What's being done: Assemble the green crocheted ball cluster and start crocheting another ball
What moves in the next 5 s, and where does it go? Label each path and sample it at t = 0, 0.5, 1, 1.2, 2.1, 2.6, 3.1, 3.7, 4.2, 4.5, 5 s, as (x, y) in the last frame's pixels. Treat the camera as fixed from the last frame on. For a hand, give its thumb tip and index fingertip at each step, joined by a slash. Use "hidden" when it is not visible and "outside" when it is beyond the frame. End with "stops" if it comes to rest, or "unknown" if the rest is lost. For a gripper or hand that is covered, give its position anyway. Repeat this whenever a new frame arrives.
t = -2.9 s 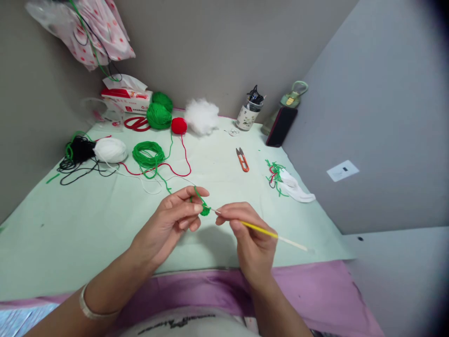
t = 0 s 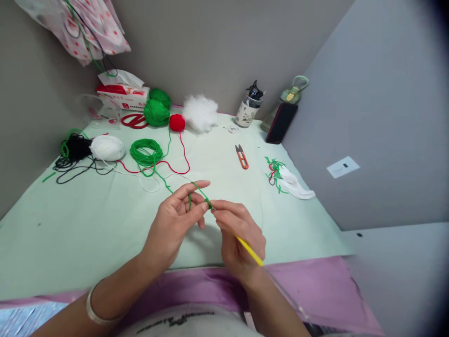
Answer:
yellow-handled crochet hook: (251, 251) (230, 262) (265, 218) (255, 213) (255, 224) (244, 236) (257, 207) (248, 238) (258, 210) (261, 202) (269, 232)
left hand: (210, 201)/(209, 184) (216, 206)/(217, 189) (209, 209)/(211, 190) (215, 211)/(219, 197) (218, 207)/(217, 189) (217, 202)/(221, 189) (219, 208)/(217, 186) (219, 209)/(216, 182) (220, 212)/(219, 187) (217, 211)/(219, 191) (216, 212)/(217, 192)
right hand: (224, 221)/(210, 217) (218, 222)/(205, 214) (238, 212)/(230, 211) (230, 208)/(223, 206) (224, 215)/(216, 207) (225, 211)/(216, 203) (231, 203)/(224, 201) (225, 217)/(214, 212) (231, 205)/(224, 204) (244, 201)/(234, 205) (237, 219)/(226, 216)

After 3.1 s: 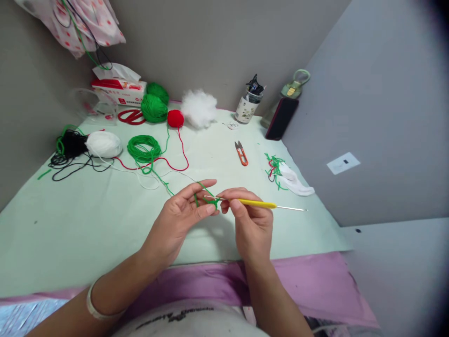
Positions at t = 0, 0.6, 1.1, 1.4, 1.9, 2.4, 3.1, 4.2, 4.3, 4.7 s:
yellow-handled crochet hook: (257, 203) (249, 234) (258, 206) (261, 198) (270, 229) (276, 225) (257, 256) (264, 212) (257, 222) (262, 209)
left hand: (218, 205)/(217, 182) (219, 205)/(216, 179) (220, 208)/(219, 183) (217, 207)/(218, 188) (216, 209)/(217, 189) (215, 208)/(217, 188) (216, 205)/(212, 185) (221, 208)/(223, 190) stops
right hand: (231, 200)/(224, 197) (225, 213)/(213, 209) (231, 201)/(224, 200) (244, 197)/(234, 202) (237, 216)/(226, 213) (241, 216)/(230, 213) (222, 223)/(213, 215) (233, 204)/(224, 202) (227, 211)/(218, 205) (238, 203)/(228, 203)

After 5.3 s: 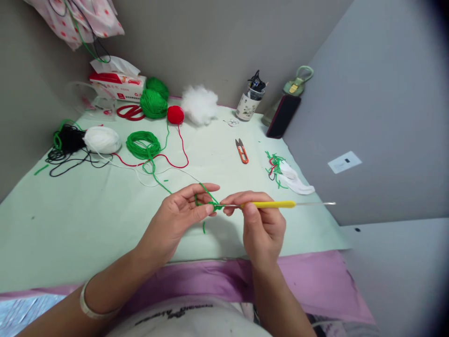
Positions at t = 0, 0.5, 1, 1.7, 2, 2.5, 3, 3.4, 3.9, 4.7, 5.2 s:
yellow-handled crochet hook: (271, 204) (277, 211) (278, 230) (272, 228) (263, 217) (260, 210) (275, 219) (234, 251) (247, 236) (269, 204) (266, 235)
right hand: (247, 203)/(236, 204) (249, 205)/(237, 202) (241, 217)/(231, 212) (240, 212)/(230, 207) (230, 209)/(221, 203) (233, 202)/(225, 201) (244, 212)/(232, 207) (221, 218)/(209, 209) (225, 213)/(215, 207) (247, 204)/(235, 204) (233, 219)/(222, 213)

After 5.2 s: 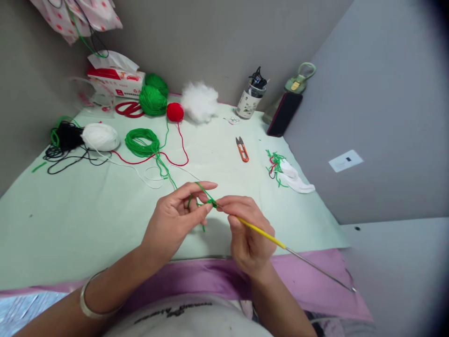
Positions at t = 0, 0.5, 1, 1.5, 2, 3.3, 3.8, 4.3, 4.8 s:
yellow-handled crochet hook: (265, 234) (270, 225) (266, 224) (274, 213) (269, 215) (268, 206) (270, 203) (269, 208) (264, 228)
right hand: (231, 218)/(220, 211) (235, 214)/(224, 209) (231, 214)/(218, 211) (244, 204)/(232, 203) (235, 205)/(226, 200) (242, 202)/(229, 203) (244, 199)/(233, 199) (242, 205)/(230, 204) (230, 216)/(218, 211)

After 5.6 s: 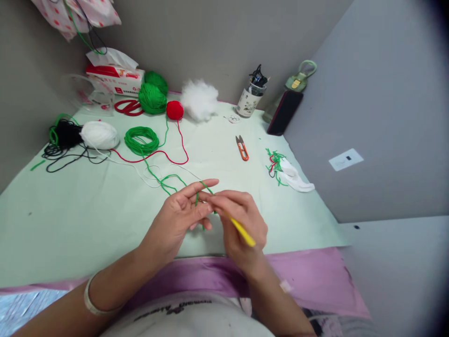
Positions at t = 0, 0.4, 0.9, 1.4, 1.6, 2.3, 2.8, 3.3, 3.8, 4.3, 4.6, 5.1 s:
yellow-handled crochet hook: (243, 232) (258, 207) (268, 223) (270, 206) (259, 221) (263, 198) (227, 249) (253, 225) (260, 211) (264, 204) (267, 203) (268, 227)
small green crochet piece: (213, 206) (215, 204) (212, 204) (212, 203) (215, 203) (212, 204) (214, 200) (216, 204) (215, 203) (213, 203) (213, 204) (208, 197)
right hand: (222, 210)/(211, 203) (231, 200)/(220, 199) (235, 212)/(223, 206) (242, 201)/(230, 202) (226, 208)/(215, 202) (242, 198)/(229, 198) (217, 214)/(205, 206) (222, 210)/(213, 201) (231, 201)/(222, 199) (237, 200)/(226, 198) (243, 201)/(230, 201) (234, 210)/(221, 203)

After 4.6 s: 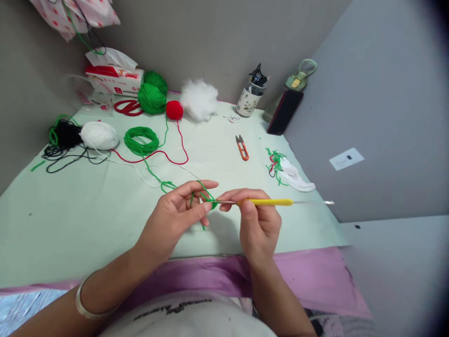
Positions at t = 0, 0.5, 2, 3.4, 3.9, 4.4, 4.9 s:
yellow-handled crochet hook: (269, 202) (270, 226) (262, 226) (270, 213) (267, 214) (261, 205) (261, 199)
left hand: (215, 200)/(216, 185) (214, 195)/(217, 182) (221, 200)/(216, 174) (217, 199)/(217, 179) (221, 204)/(221, 184) (222, 200)/(223, 185) (218, 198)/(219, 185)
right hand: (245, 200)/(232, 200) (235, 209)/(223, 202) (234, 208)/(224, 202) (239, 202)/(228, 201) (235, 205)/(224, 202) (236, 198)/(226, 199) (240, 196)/(233, 196)

